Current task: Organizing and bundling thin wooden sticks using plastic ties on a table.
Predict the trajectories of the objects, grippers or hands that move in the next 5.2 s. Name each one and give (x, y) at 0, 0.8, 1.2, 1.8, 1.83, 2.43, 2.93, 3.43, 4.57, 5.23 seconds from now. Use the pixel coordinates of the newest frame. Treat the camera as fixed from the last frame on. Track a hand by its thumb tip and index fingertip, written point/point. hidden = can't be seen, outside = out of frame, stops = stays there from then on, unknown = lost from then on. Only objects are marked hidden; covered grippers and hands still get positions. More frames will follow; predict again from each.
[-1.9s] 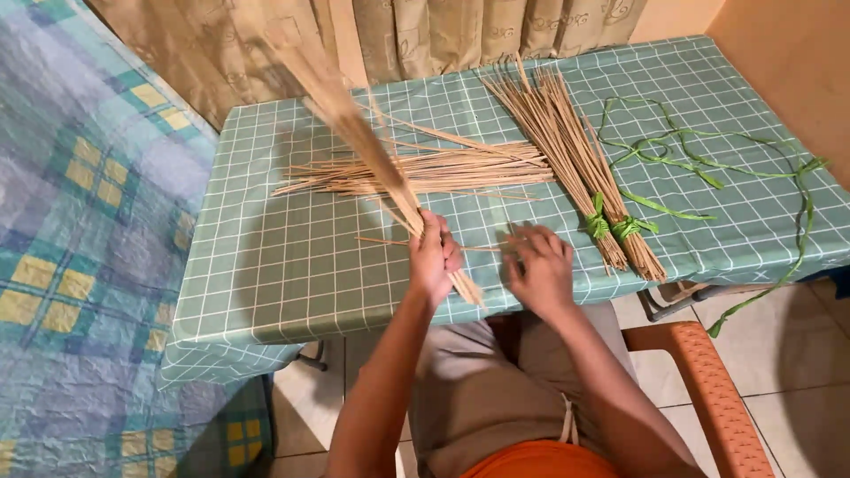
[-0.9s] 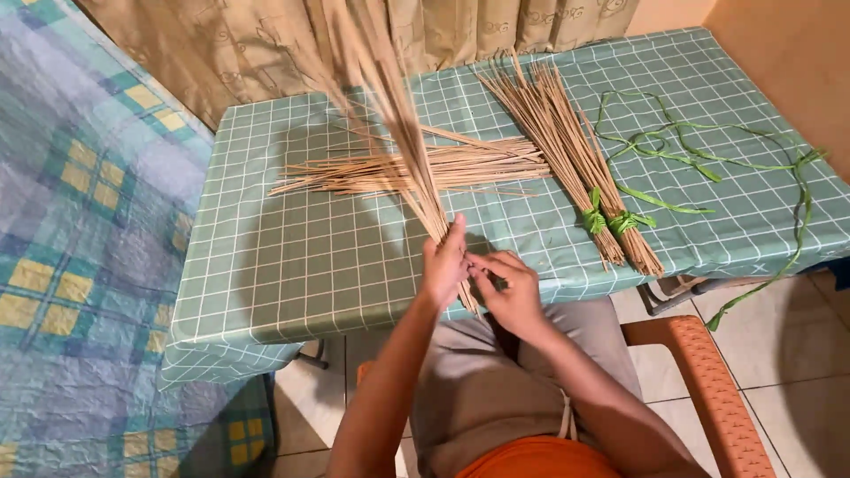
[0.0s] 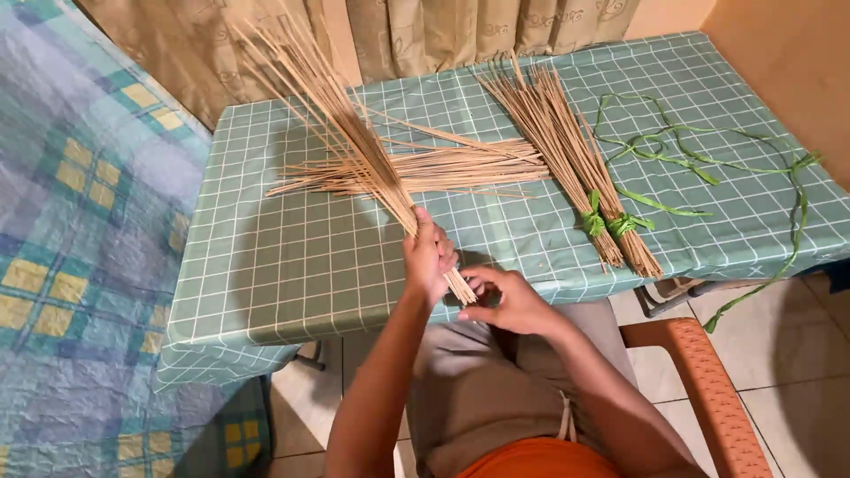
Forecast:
thin wooden stick: hidden hidden hidden hidden hidden (430, 191) (479, 195) (391, 180) hidden hidden
left hand: (416, 207)/(437, 241) (416, 208)/(437, 240) (415, 209)/(434, 240) (415, 208)/(433, 240) (414, 208)/(433, 240) (416, 209)/(431, 242) (413, 206)/(434, 235) (435, 210)/(453, 222) (431, 214)/(441, 244) (434, 205)/(443, 235)
right hand: (463, 317)/(460, 274) (465, 315)/(462, 275) (464, 313)/(460, 274) (464, 313)/(461, 273) (465, 312)/(461, 272) (502, 205)/(499, 196) (578, 221)/(574, 198) (482, 264)/(475, 259) outside (559, 102)/(544, 88)

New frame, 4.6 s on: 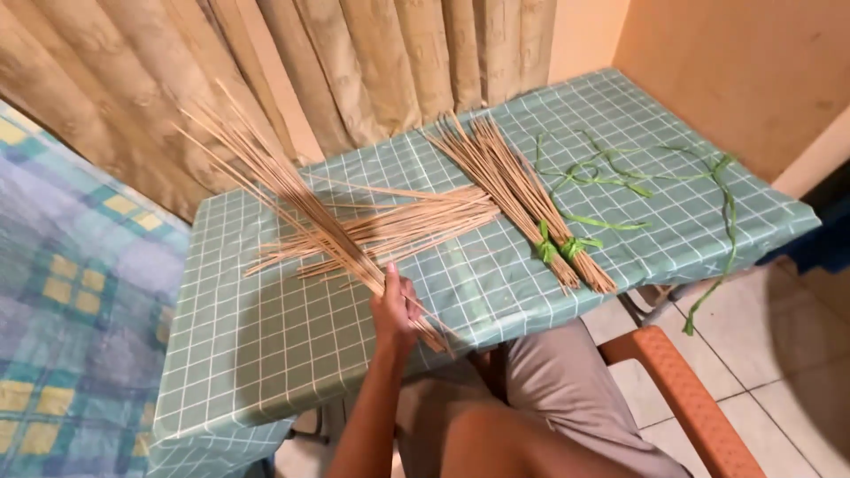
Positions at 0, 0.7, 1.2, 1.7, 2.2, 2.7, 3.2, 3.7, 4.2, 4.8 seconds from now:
untied bunch of thin wooden sticks: (325, 226) (326, 211) (322, 206) (312, 227) (335, 220) (328, 228) (305, 236) (282, 226) (312, 247) (323, 243)
left hand: (386, 260)/(401, 287) (387, 252)/(401, 278) (392, 253)/(405, 283) (379, 259)/(396, 288) (355, 267)/(396, 276) (352, 266)/(390, 274) (362, 263)/(384, 267) (358, 263)/(389, 278) (340, 270)/(372, 287) (349, 269)/(381, 285)
right hand: (304, 71)/(285, 56) (451, 152)/(435, 143) unknown

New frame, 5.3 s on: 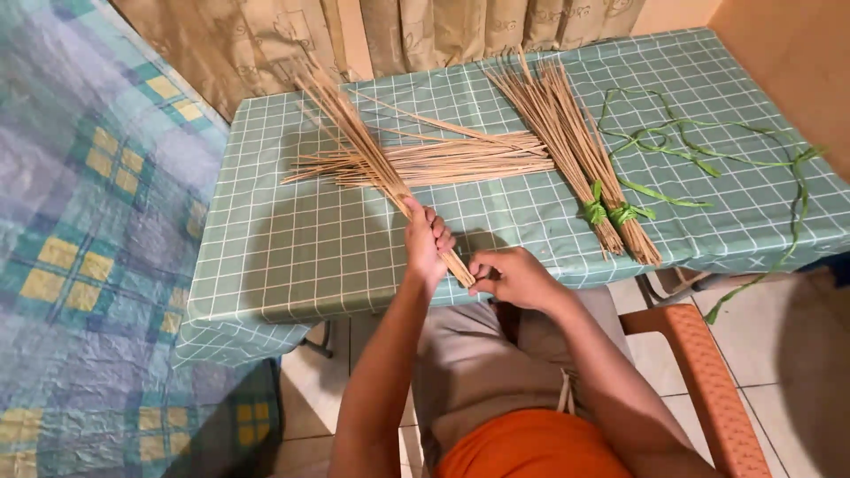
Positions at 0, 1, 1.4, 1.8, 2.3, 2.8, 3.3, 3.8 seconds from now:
untied bunch of thin wooden sticks: (380, 169) (394, 165) (394, 180) (389, 176) (392, 151) (396, 146) (393, 144) (388, 143)
thin wooden stick: hidden hidden (431, 183) (461, 158) (436, 166) (410, 175) hidden hidden
left hand: (403, 199)/(431, 221) (425, 199)/(442, 230) (422, 206)/(440, 234) (416, 204)/(439, 228) (451, 206)/(452, 228) (454, 206)/(447, 226) (457, 207)/(447, 229) (438, 200)/(453, 229)
right hand: (474, 294)/(474, 278) (504, 216)/(501, 210) (509, 190)/(503, 183) (543, 203)/(536, 191) (466, 259)/(460, 243) (458, 266)/(457, 263) (465, 268)/(458, 257) (456, 274)/(450, 259)

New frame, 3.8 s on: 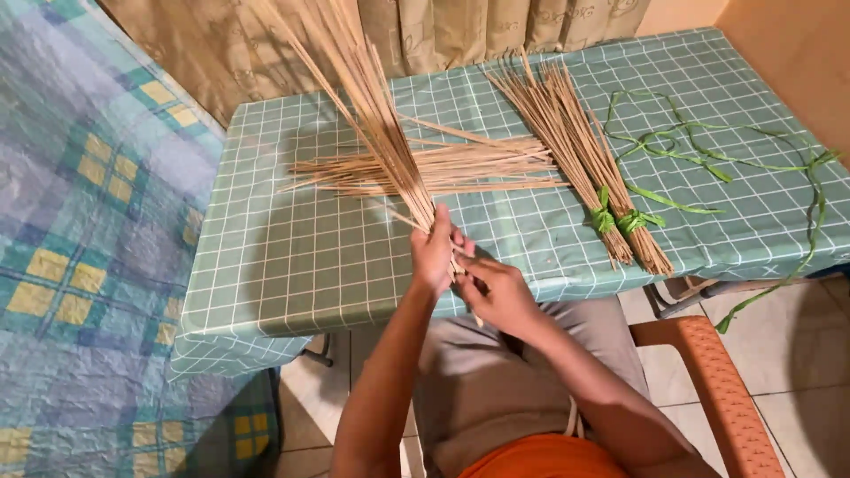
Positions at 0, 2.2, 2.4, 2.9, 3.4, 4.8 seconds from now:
untied bunch of thin wooden sticks: (389, 143) (394, 154) (394, 149) (401, 159) (387, 155) (347, 178)
few thin wooden sticks: hidden hidden hidden (450, 172) (470, 143) hidden
left hand: (440, 202)/(456, 232) (450, 210)/(448, 231) (447, 209)/(445, 230) (447, 208)/(445, 229) (443, 210)/(443, 228) (394, 203)/(416, 229)
right hand: (459, 278)/(452, 263) outside (490, 296)/(471, 263) (519, 195)/(518, 193) (558, 217)/(554, 220) (526, 287)/(493, 276)

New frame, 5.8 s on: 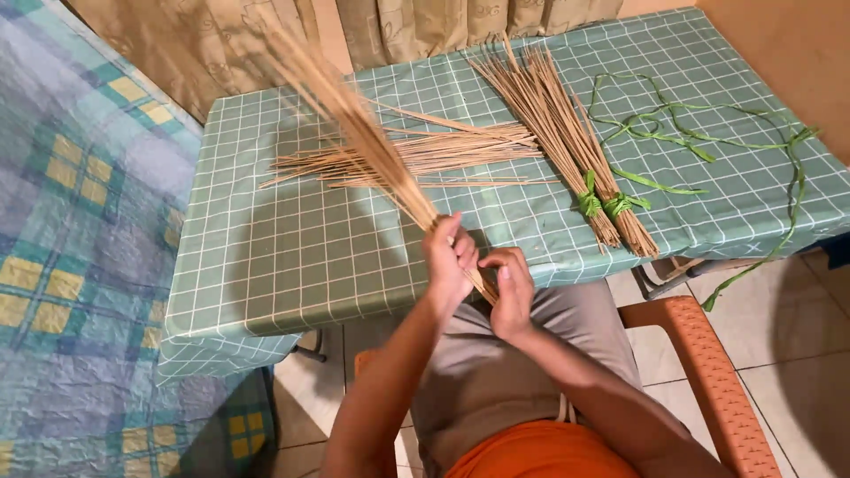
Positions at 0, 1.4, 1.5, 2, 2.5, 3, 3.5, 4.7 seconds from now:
untied bunch of thin wooden sticks: (379, 153) (229, 149) (231, 151) (251, 158) (294, 155) (283, 164) (274, 172) (290, 174)
thin wooden stick: hidden (429, 200) (439, 184) (435, 117) (300, 180) hidden hidden hidden
left hand: (456, 210)/(450, 234) (337, 195)/(341, 220) (335, 196)/(339, 220) (336, 193)/(346, 216) (366, 192)/(374, 214) (337, 196)/(359, 209) (327, 193)/(356, 218) (339, 191)/(364, 222)
right hand: (511, 267)/(483, 267) (510, 193)/(508, 194) (516, 190)/(513, 190) (530, 195)/(523, 194) (434, 257)/(427, 256) (427, 272)/(428, 267) (440, 265)/(435, 266) (441, 273)/(436, 265)

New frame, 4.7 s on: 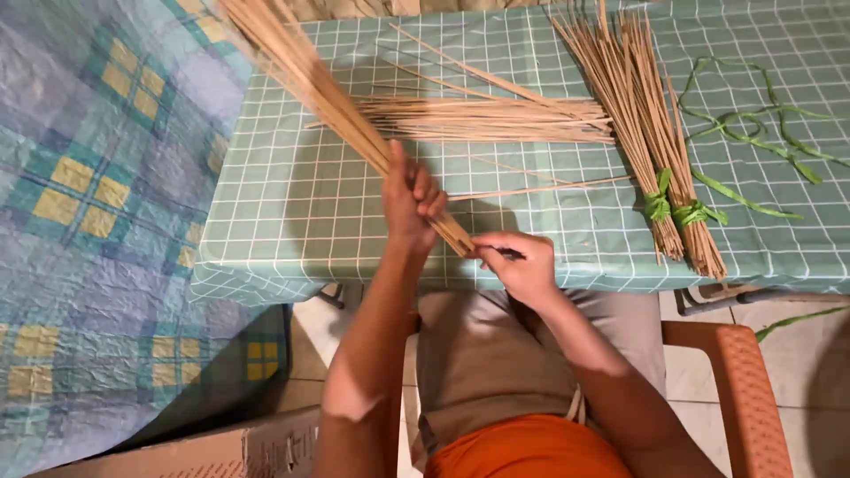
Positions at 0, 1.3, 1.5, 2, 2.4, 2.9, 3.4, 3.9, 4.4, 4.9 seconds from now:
untied bunch of thin wooden sticks: (339, 113) (397, 88) (377, 95) (365, 108) (392, 116) (376, 99) (393, 86) (285, 109) (300, 111) (339, 121)
thin wooden stick: (518, 190) (518, 190) (518, 190) (518, 190) (513, 208) (510, 161) hidden hidden hidden hidden
left hand: (387, 141)/(407, 179) (481, 166)/(477, 207) (480, 170)/(471, 203) (428, 147)/(434, 190) (411, 141)/(428, 178) (436, 158)/(431, 195) (461, 161)/(471, 181) (399, 144)/(426, 187) (405, 146)/(434, 178) (406, 154)/(433, 191)
right hand: (478, 247)/(475, 238) (480, 250)/(471, 238) (481, 248)/(482, 243) (529, 208)/(518, 199) (539, 204)/(541, 200) (564, 199)/(560, 181) (475, 217)/(470, 214) (519, 215)/(501, 221) (506, 221)/(500, 217) (563, 223)/(527, 224)

